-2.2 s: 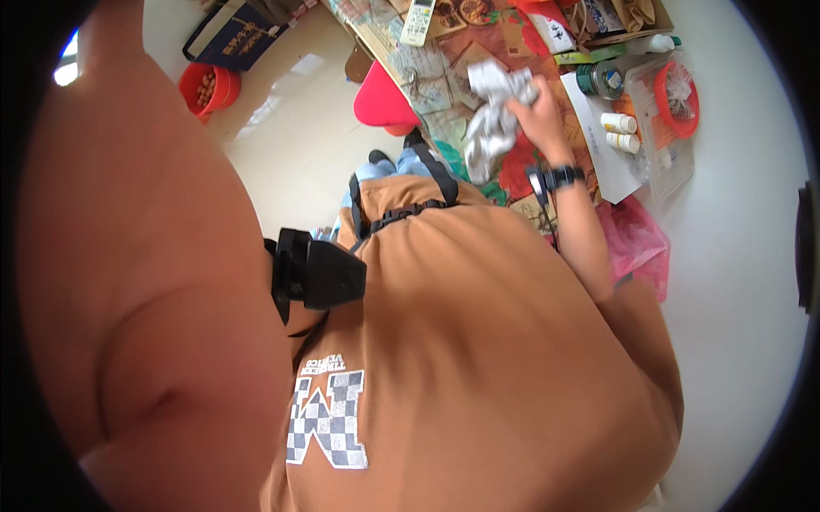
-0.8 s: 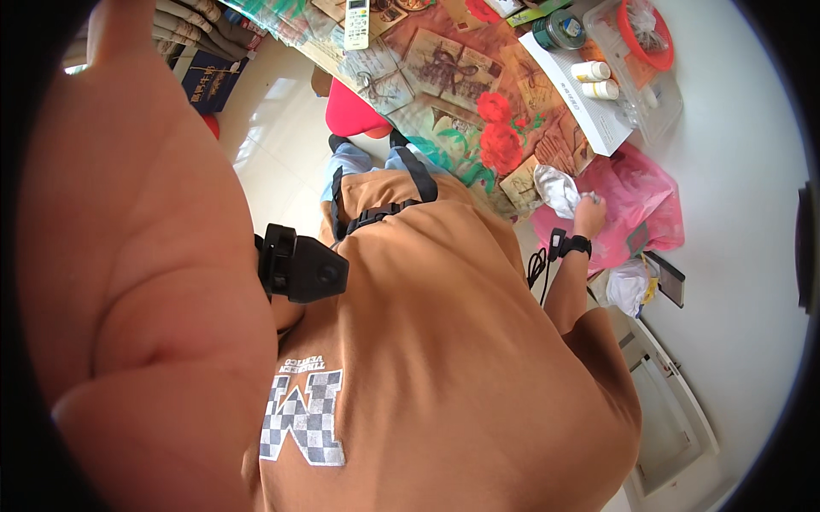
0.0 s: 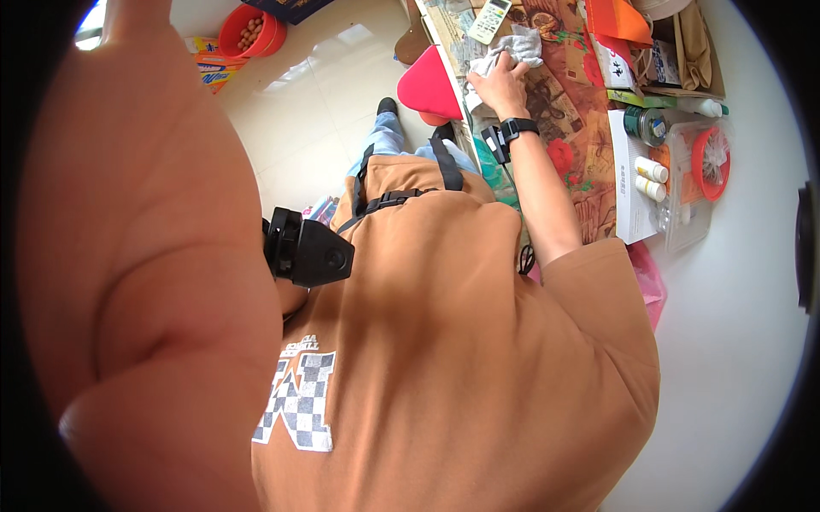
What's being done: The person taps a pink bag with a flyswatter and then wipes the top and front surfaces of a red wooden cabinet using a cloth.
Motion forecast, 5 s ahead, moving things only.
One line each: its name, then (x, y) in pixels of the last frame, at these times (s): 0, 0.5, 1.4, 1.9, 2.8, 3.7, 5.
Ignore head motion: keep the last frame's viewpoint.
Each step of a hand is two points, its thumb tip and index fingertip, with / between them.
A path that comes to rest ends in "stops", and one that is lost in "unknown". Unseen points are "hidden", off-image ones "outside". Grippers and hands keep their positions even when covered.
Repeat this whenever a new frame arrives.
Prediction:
white cleaning cloth: (510, 54) (527, 122) (515, 103) (419, 116) (494, 95) (600, 220) (619, 219)
right hand: (473, 72)/(506, 53) (518, 146)/(534, 135) (481, 126)/(483, 111) (439, 141)/(435, 124) (501, 126)/(519, 117) (600, 225)/(609, 225) (630, 250)/(638, 246)

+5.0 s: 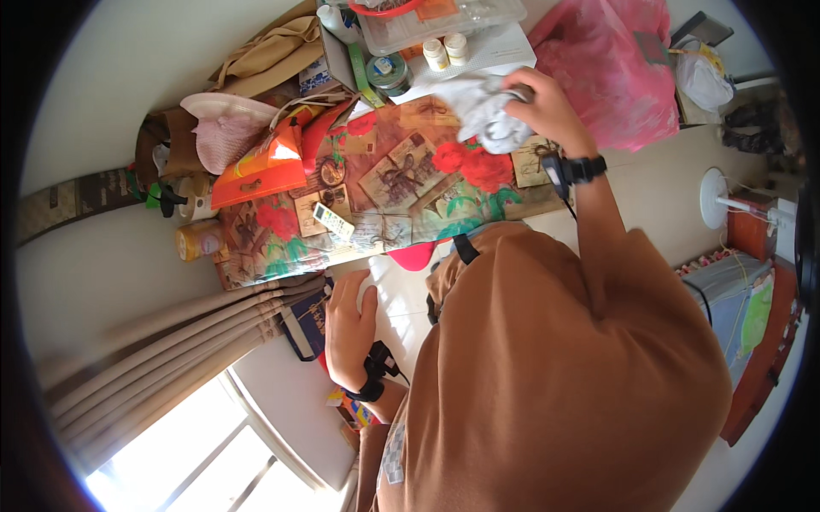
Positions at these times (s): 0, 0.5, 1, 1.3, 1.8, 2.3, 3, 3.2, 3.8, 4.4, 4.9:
white cleaning cloth: (484, 110) (569, 142) (597, 103) (531, 108) (497, 120) stops
left hand: (372, 284)/(367, 268) (356, 301)/(355, 293) (312, 277)/(313, 268) (313, 285)/(314, 274) (321, 285)/(321, 275) (323, 294)/(327, 283) (321, 306)/(325, 297) (322, 301)/(326, 291) (328, 297)/(331, 289) (332, 300)/(336, 291) (406, 289)/(408, 290)
right hand: (516, 99)/(514, 82) (592, 140)/(594, 129) (610, 99)/(618, 89) (572, 86)/(575, 81) (547, 163)/(564, 168) (556, 156)/(566, 163) (530, 123)/(527, 129) (521, 124)/(518, 130) (547, 156)/(563, 139) (543, 158)/(565, 145) (558, 163)/(563, 164)

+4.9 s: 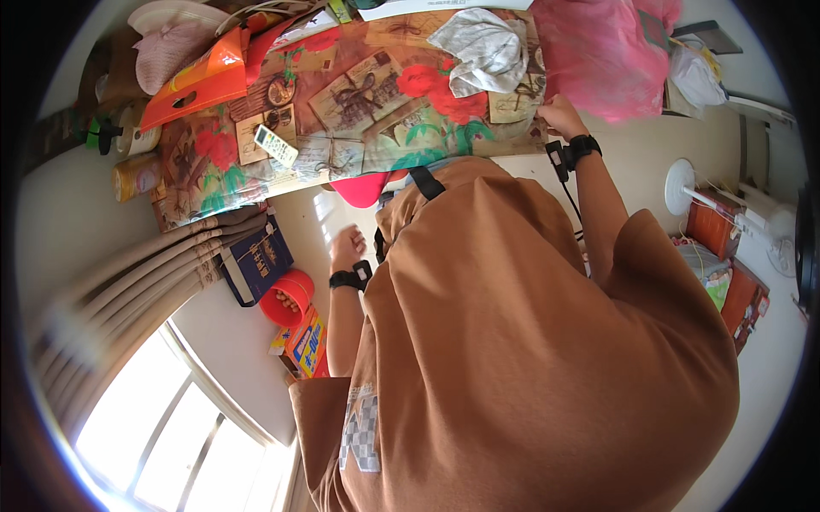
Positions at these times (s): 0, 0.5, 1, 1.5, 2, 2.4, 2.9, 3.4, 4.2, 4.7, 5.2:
floral plastic table cover: (343, 106) (360, 100) (358, 103) (358, 98) (345, 97) (345, 97) (345, 97) (345, 97) (345, 97) hidden hidden
left hand: (357, 218)/(360, 219) (388, 228)/(388, 238) (382, 239)/(386, 251) (386, 251)/(390, 261) (383, 252)/(386, 261) (404, 284)/(407, 286) (444, 294)/(451, 293) (408, 316)/(411, 317) (453, 301)/(455, 295) (396, 348)/(397, 346) (420, 332)/(422, 329)
right hand: (545, 114)/(549, 117) (544, 129)/(556, 146) (547, 136)/(544, 160) (520, 108)/(532, 127) (510, 61)/(516, 70) (492, 67)/(499, 36) (489, 59)/(501, 43) (472, 72)/(475, 49) (354, 198)/(356, 193) (278, 246)/(282, 242) (285, 305)/(285, 306)

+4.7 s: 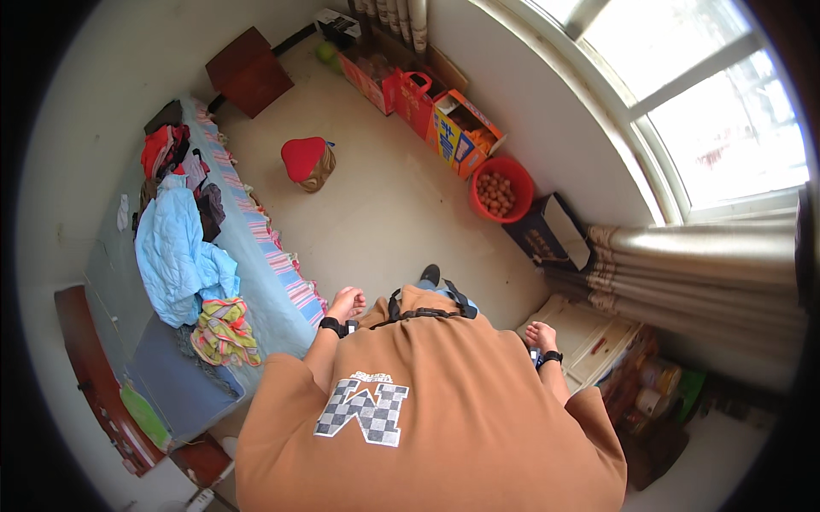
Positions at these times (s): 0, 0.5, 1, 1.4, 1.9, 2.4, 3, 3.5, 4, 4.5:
left hand: (358, 285)/(359, 289) (347, 302)/(347, 305) (296, 222)/(296, 224) (294, 172)/(295, 169) (309, 102)/(306, 109) (311, 87)/(313, 84) (294, 76)/(286, 70) (291, 69)/(299, 65) (258, 110)/(260, 104) (246, 151)/(249, 146)
right hand: (534, 319)/(531, 318) (507, 239)/(507, 239) (434, 158)/(431, 153) (375, 121)/(369, 123) (357, 71)/(354, 79) (358, 61)/(349, 63) (346, 58)/(334, 58) (349, 70)/(342, 69) (310, 99)/(312, 96) (293, 113)/(295, 111)

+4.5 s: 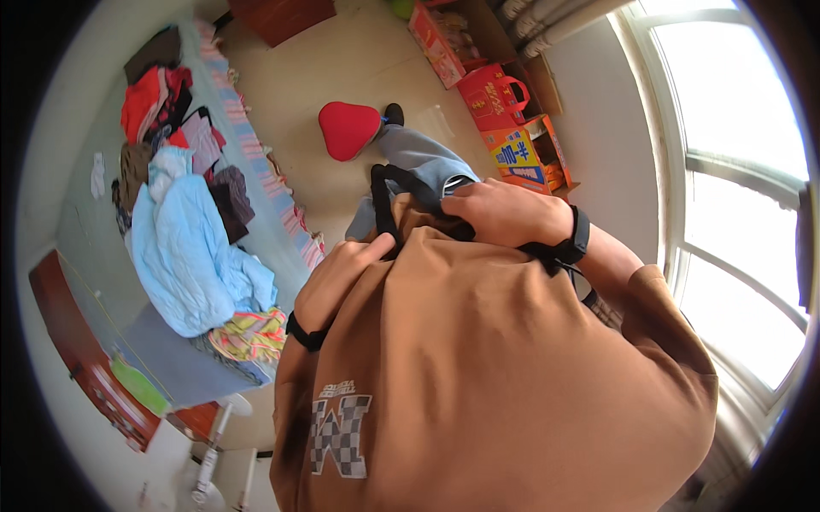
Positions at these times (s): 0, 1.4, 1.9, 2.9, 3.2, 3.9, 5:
left hand: (382, 271)/(381, 254) (392, 90)/(375, 77) (359, 42)/(345, 35) (284, 3)/outside (323, 3)/(332, 11) (352, 98)/(361, 106) (286, 87)/(281, 101)
right hand: (461, 232)/(454, 213) (444, 45)/(426, 36) (413, 10)/(402, 4) outside outside/(366, 3) (361, 83)/(360, 92) (378, 36)/(390, 37)

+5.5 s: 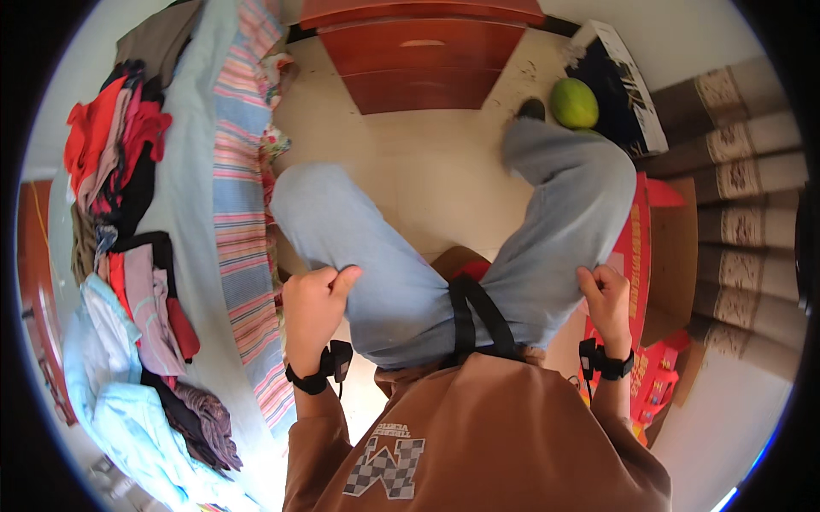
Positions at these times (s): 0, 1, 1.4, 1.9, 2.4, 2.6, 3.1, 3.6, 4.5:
left hand: (357, 268)/(330, 289) (350, 302)/(328, 323) (379, 320)/(365, 329) (388, 260)/(363, 275) (391, 131)/(368, 138) (267, 140)/(254, 152) (311, 218)/(305, 193) (337, 190)/(336, 169) (331, 219)/(326, 196)
right hand: (582, 269)/(594, 287) (531, 321)/(541, 328) (530, 321)/(541, 331) (527, 322)/(537, 331) (526, 322)/(536, 331) (525, 325)/(533, 334) (525, 326)/(535, 333) (524, 327)/(533, 334) (542, 206)/(548, 202)

